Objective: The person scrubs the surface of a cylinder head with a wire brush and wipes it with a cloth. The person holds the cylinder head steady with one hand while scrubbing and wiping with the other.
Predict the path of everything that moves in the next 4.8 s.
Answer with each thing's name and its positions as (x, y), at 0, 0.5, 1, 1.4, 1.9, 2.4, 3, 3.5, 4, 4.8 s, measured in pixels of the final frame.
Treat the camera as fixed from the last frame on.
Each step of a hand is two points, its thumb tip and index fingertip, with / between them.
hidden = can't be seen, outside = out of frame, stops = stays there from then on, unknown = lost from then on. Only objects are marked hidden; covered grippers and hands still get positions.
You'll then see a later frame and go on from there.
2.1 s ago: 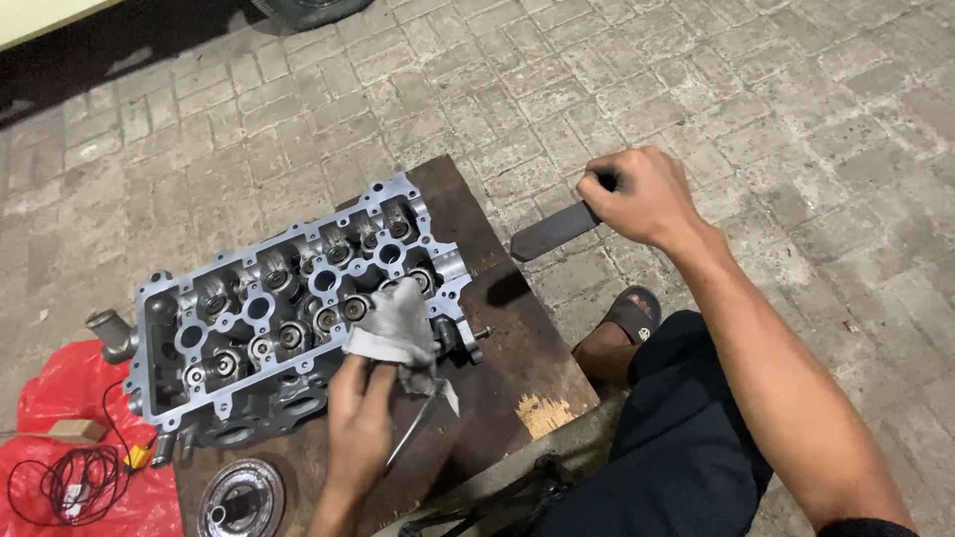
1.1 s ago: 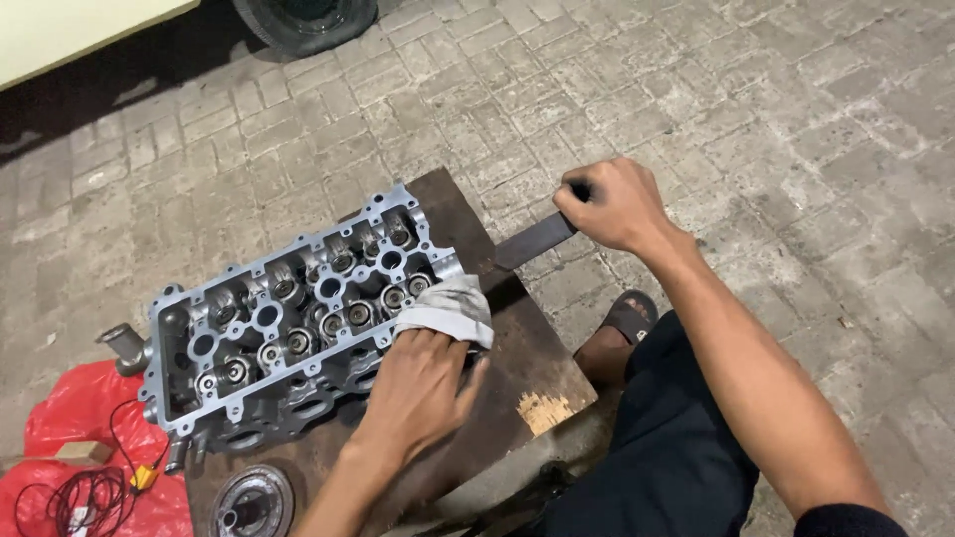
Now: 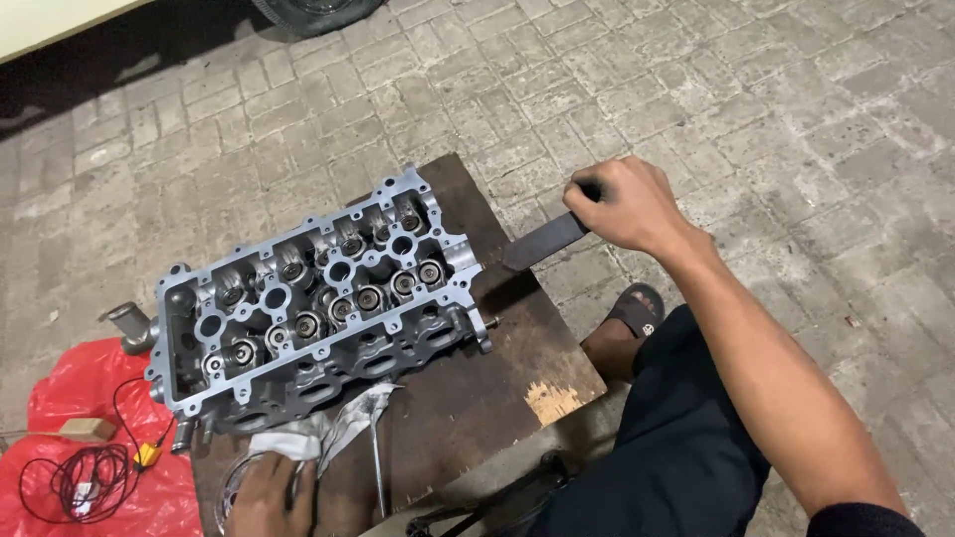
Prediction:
dark wire brush: (557, 234) (556, 244) (562, 251) (562, 255) (561, 254) (564, 259) (571, 256) (603, 261) (510, 293) (447, 263)
grey-white cloth: (325, 428) (334, 425) (334, 425) (334, 425) (334, 425) (334, 425) (361, 408) (390, 394) (348, 424) (348, 424)
slim metal wrench: (378, 459) (378, 459) (332, 438) (359, 446) (352, 423) (425, 449) (411, 444) (398, 440) stops
left hand: (310, 464)/(305, 446) (391, 467)/(352, 458) (334, 444)/(338, 438) (366, 462)/(386, 457) (354, 444)/(365, 448) (406, 462)/(411, 451) (405, 426)/(387, 413) (398, 423)/(383, 405) (152, 373)/(142, 345) (175, 357)/(128, 333)
right hand: (581, 193)/(602, 213) (573, 201)/(600, 221) (575, 206)/(601, 228) (572, 211)/(592, 235) (570, 210)/(594, 234) (571, 213)/(596, 235) (577, 212)/(603, 232) (616, 218)/(639, 240) (503, 241)/(487, 246) (463, 241)/(462, 250)

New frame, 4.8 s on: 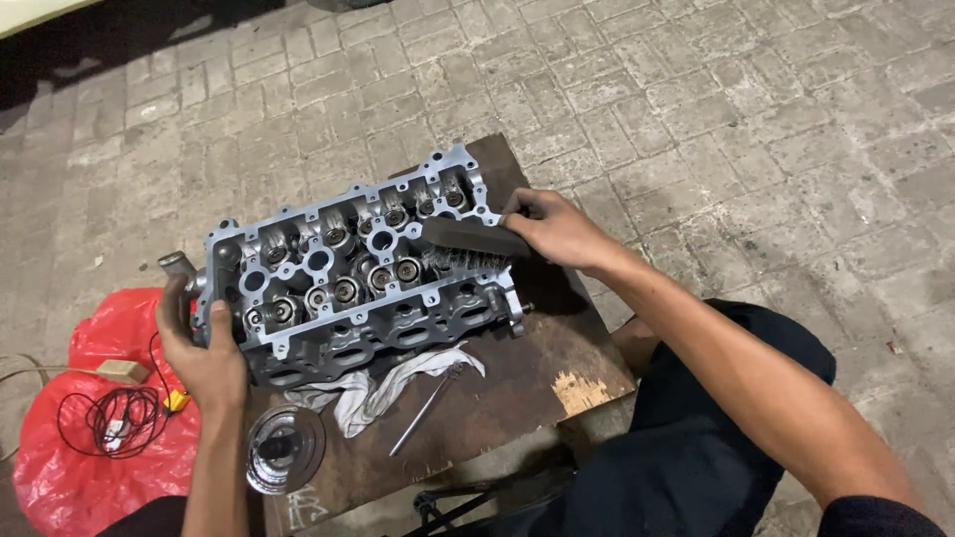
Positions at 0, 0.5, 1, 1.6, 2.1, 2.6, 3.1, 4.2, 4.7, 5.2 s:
dark wire brush: (488, 240) (503, 274) (679, 191) (640, 183) (498, 248) (543, 248) (552, 258) (569, 253) (515, 259) (523, 251)
left hand: (219, 305)/(178, 278) (210, 284)/(205, 259) (214, 283)/(215, 264) (217, 288)/(218, 265) (238, 284)/(236, 262) (240, 287)/(229, 260) (237, 287)/(222, 256) (244, 283)/(222, 252) (243, 277)/(213, 250) (242, 278)/(204, 249)
right hand: (506, 219)/(504, 229) (519, 231)/(503, 223) (699, 177)/(651, 190) (660, 174)/(630, 226) (509, 222)/(522, 240) (551, 230)/(546, 229) (564, 240)/(559, 239) (578, 256)/(607, 279) (529, 256)/(580, 261) (523, 244)/(567, 256)

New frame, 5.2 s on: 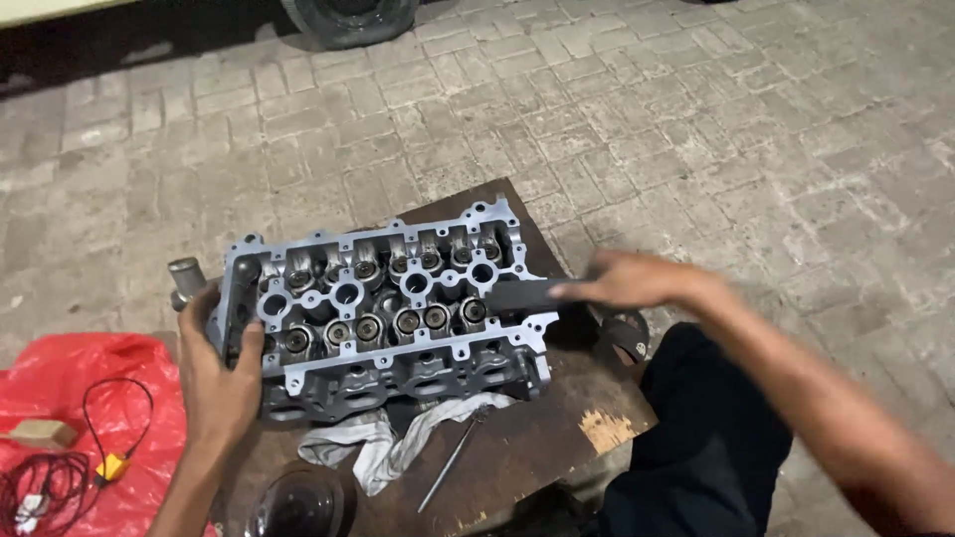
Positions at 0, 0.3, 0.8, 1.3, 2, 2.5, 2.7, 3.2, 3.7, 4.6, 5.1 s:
dark wire brush: (543, 294) (552, 299) (595, 287) (583, 289) (558, 290) (544, 291) (563, 295) (513, 294) (566, 287) (648, 240) (584, 303)
right hand: (550, 287)/(581, 298) (560, 301)/(623, 303) (602, 278)/(635, 322) (587, 281)/(648, 297) (589, 303)/(548, 274) (572, 302)/(535, 278) (592, 303)/(555, 276) (544, 308)/(507, 283) (594, 306)/(557, 273) (665, 265)/(657, 241) (611, 319)/(576, 287)

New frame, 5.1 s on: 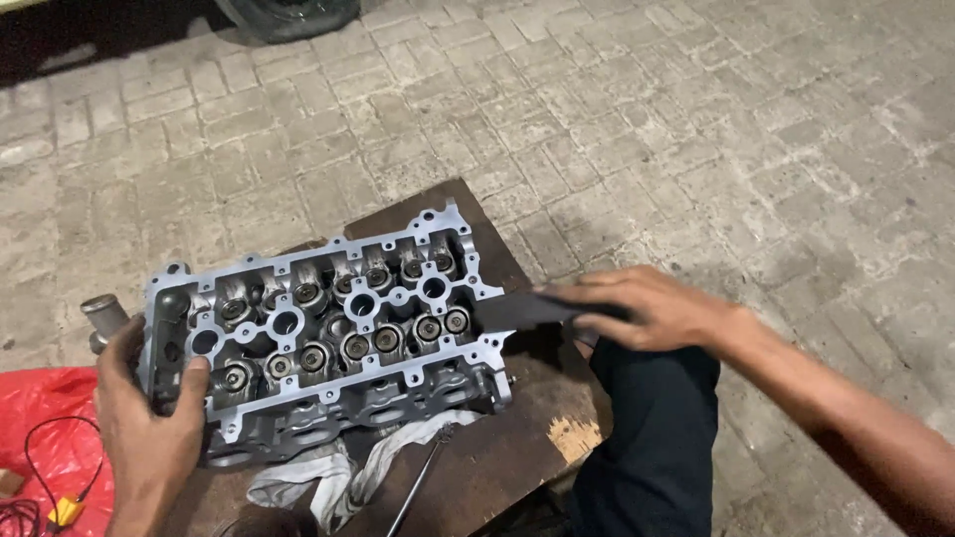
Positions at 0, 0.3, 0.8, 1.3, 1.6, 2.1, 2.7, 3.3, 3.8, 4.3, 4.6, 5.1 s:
dark wire brush: (546, 310) (569, 298) (643, 255) (491, 314) (491, 305) (536, 291) (479, 312) (562, 288) (495, 307) (531, 287) (517, 314) (594, 249)
right hand: (575, 326)/(537, 294) (598, 311)/(563, 278) (667, 274)/(643, 236) (512, 314)/(508, 287) (512, 289)/(526, 308) (552, 276)/(554, 279) (499, 296)/(543, 321) (580, 274)/(606, 296) (518, 294)/(564, 310) (560, 273)/(577, 297) (544, 295)/(541, 288) (613, 248)/(630, 258)

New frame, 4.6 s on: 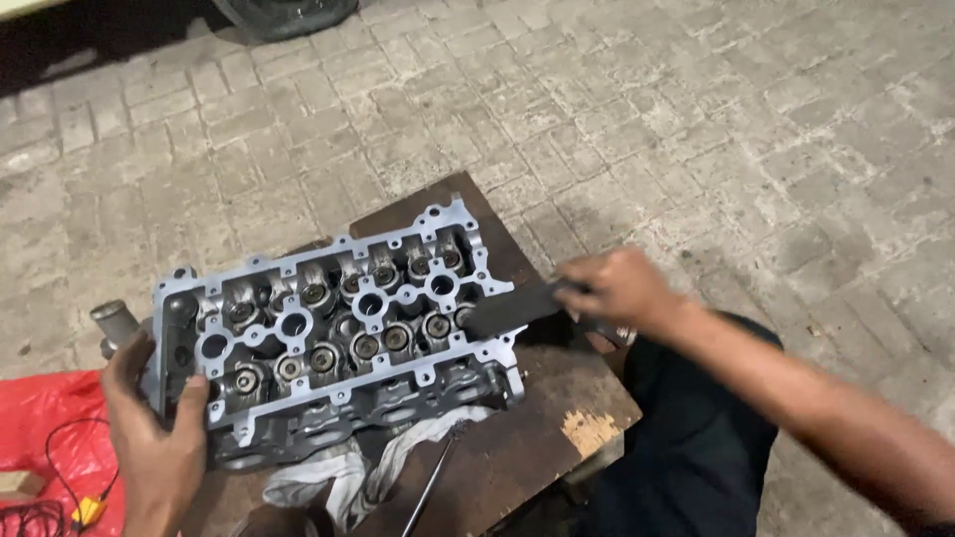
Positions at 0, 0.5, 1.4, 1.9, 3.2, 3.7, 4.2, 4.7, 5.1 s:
dark wire brush: (525, 306) (601, 237) (541, 290) (602, 232) (539, 243) (472, 232) (520, 215) (458, 240) (463, 236)
left hand: (199, 379)/(135, 341) (206, 370)/(135, 337) (227, 379)/(157, 343) (196, 369)/(140, 337) (210, 376)/(138, 331) stops
right hand: (552, 286)/(549, 279) (621, 235)/(638, 245) (555, 275)/(598, 316) (619, 223)/(617, 244) (545, 231)/(568, 239) (493, 206)/(525, 240) (539, 191)/(575, 211) (473, 211)/(517, 233) (481, 209)/(522, 230)

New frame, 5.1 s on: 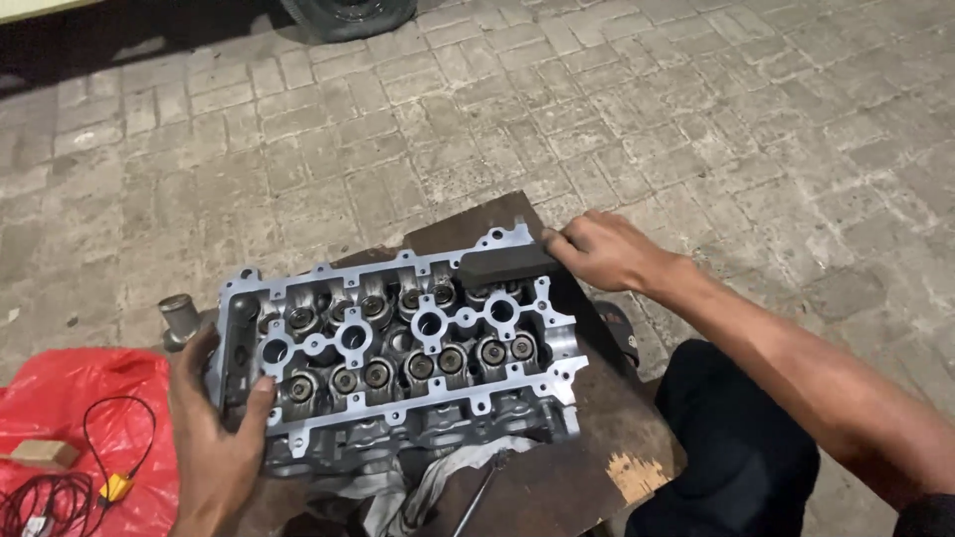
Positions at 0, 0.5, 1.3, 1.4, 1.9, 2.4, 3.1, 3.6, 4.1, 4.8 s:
dark wire brush: (521, 261) (577, 242) (698, 253) (703, 251) (529, 268) (464, 346) (382, 286) (318, 290) (295, 299) (285, 296)
left hand: (266, 380)/(204, 333) (262, 383)/(193, 333) (257, 378)/(207, 335) (256, 372)/(205, 335) (237, 375)/(198, 332) (160, 398)/(153, 351) (174, 396)/(175, 363) (201, 373)/(200, 340) (201, 371)/(191, 337) (203, 371)/(188, 337)
right hand: (542, 236)/(583, 261) (604, 218)/(637, 256) (731, 245)/(733, 281) (734, 244)/(741, 291) (559, 297)/(534, 237) (504, 369)/(469, 308) (417, 312)/(387, 258) (375, 293)/(349, 286) (339, 310)/(315, 307) (327, 316)/(304, 305)

